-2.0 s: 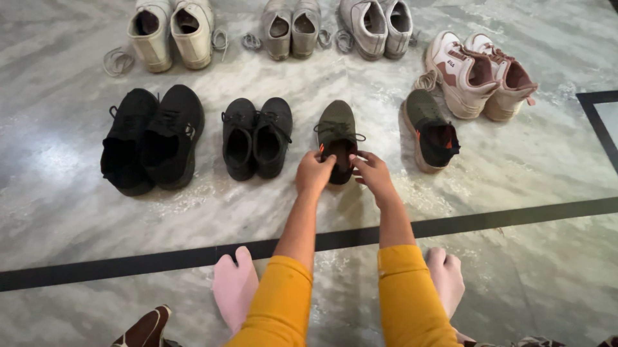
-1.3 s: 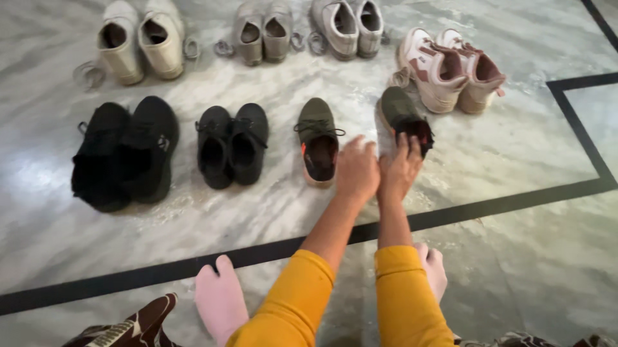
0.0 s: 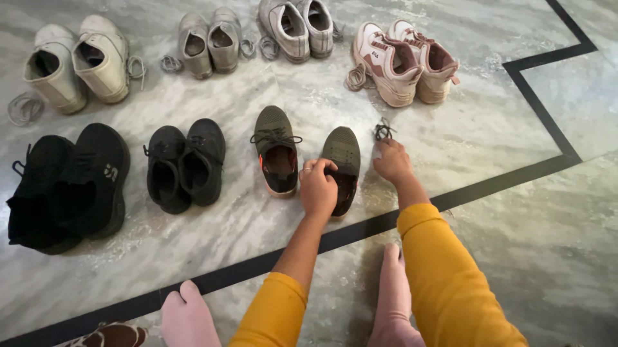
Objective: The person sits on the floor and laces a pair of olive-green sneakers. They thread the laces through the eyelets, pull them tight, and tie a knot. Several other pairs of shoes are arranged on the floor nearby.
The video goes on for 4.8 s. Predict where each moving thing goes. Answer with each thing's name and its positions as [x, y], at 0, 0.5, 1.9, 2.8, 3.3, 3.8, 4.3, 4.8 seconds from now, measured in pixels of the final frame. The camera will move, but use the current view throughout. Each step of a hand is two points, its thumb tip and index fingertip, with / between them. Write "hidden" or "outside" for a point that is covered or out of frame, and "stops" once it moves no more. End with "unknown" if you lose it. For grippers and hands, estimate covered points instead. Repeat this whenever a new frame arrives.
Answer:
olive-green sneaker without a tied lace: [341, 169] [339, 182] [339, 182] [339, 182] [340, 171] [348, 187] stops
dark shoelace: [384, 130] [358, 153] [345, 149] [354, 162] [368, 178] [395, 179] [393, 172] [390, 175]
left hand: [328, 179]/[333, 169] [341, 154]/[335, 134] [249, 136]/[258, 129] [342, 163]/[342, 157] [358, 193]/[348, 179] [335, 202]/[327, 201] [351, 194]/[342, 169] [350, 195]/[345, 169]
right hand: [376, 159]/[376, 144] [363, 142]/[363, 134] [417, 171]/[416, 163] [364, 163]/[360, 146] [381, 152]/[381, 145] [450, 139]/[453, 133] [374, 171]/[377, 168] [363, 178]/[367, 176]

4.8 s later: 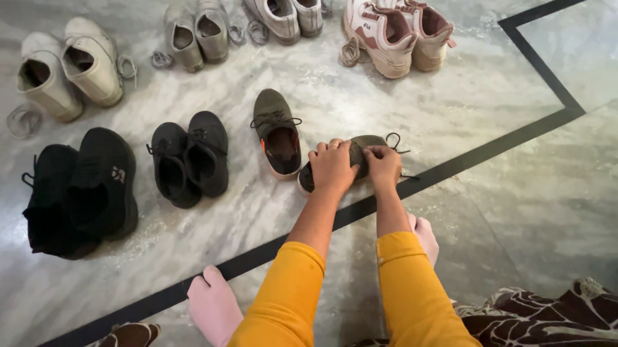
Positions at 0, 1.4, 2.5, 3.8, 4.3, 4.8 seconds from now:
olive-green sneaker without a tied lace: [351, 161] [349, 165] [341, 173] [355, 172] [356, 171] [345, 174]
dark shoelace: [394, 145] [393, 145] [371, 146] [383, 161] [402, 163] [360, 151]
left hand: [356, 168]/[348, 142] [347, 158]/[350, 151] [319, 116]/[321, 117] [349, 150]/[346, 148] [351, 146]/[349, 147] [330, 139]/[327, 137]
right hand: [367, 150]/[370, 149] [359, 156]/[360, 152] [361, 161]/[361, 145] [374, 167]/[383, 167] [364, 159]/[372, 153] [360, 154]/[364, 149]

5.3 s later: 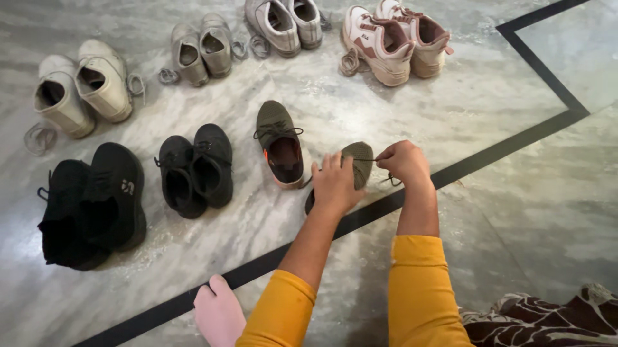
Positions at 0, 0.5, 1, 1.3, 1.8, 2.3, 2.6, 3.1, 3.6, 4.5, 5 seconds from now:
olive-green sneaker without a tied lace: [346, 175] [337, 169] [334, 179] [334, 179] [334, 179] [334, 179] [334, 179] [339, 169] [359, 179] [353, 145] [350, 146]
dark shoelace: [380, 164] [368, 147] [365, 142] [361, 133] [350, 135] [343, 141] [352, 154] [355, 158] [384, 156] [383, 143] [384, 158]
left hand: [362, 190]/[348, 157] [353, 170]/[344, 155] [368, 155]/[372, 162] [335, 156]/[342, 162] [308, 144]/[308, 144] [335, 139]/[336, 127] [339, 145]/[335, 142] [350, 192]/[325, 154] [350, 175]/[364, 166] [351, 175]/[339, 164] [358, 181]/[354, 179]
right hand: [379, 163]/[380, 159] [374, 135]/[373, 140] [385, 119]/[379, 119] [392, 114]/[389, 111] [405, 116]/[408, 117] [347, 123]/[341, 123] [350, 140]/[353, 147] [362, 161]/[363, 155] [389, 157]/[388, 153] [362, 162]/[363, 159] [392, 138]/[394, 136]

